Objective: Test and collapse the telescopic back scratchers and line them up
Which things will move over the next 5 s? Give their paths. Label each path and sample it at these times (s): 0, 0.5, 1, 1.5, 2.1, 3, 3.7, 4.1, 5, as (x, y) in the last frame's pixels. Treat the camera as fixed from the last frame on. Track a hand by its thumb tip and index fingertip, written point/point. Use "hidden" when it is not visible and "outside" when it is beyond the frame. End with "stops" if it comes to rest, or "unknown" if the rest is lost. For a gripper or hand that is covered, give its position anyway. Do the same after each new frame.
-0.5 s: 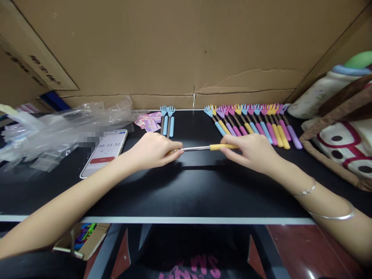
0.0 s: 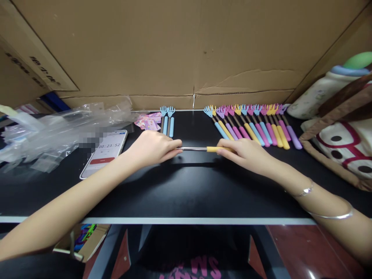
left hand: (180, 149)/(170, 148) (179, 153)/(170, 156) (177, 144)/(172, 145) (178, 146)/(174, 146) (176, 153)/(173, 154) (175, 145)/(173, 144) (176, 147)/(173, 146) (177, 151)/(173, 151) (176, 152)/(169, 152)
right hand: (216, 150)/(221, 155) (215, 150)/(222, 151) (216, 149)/(221, 154) (218, 149)/(222, 156) (214, 151)/(222, 151) (219, 146)/(222, 152) (220, 145)/(225, 145) (220, 146)/(225, 143) (219, 148)/(222, 145)

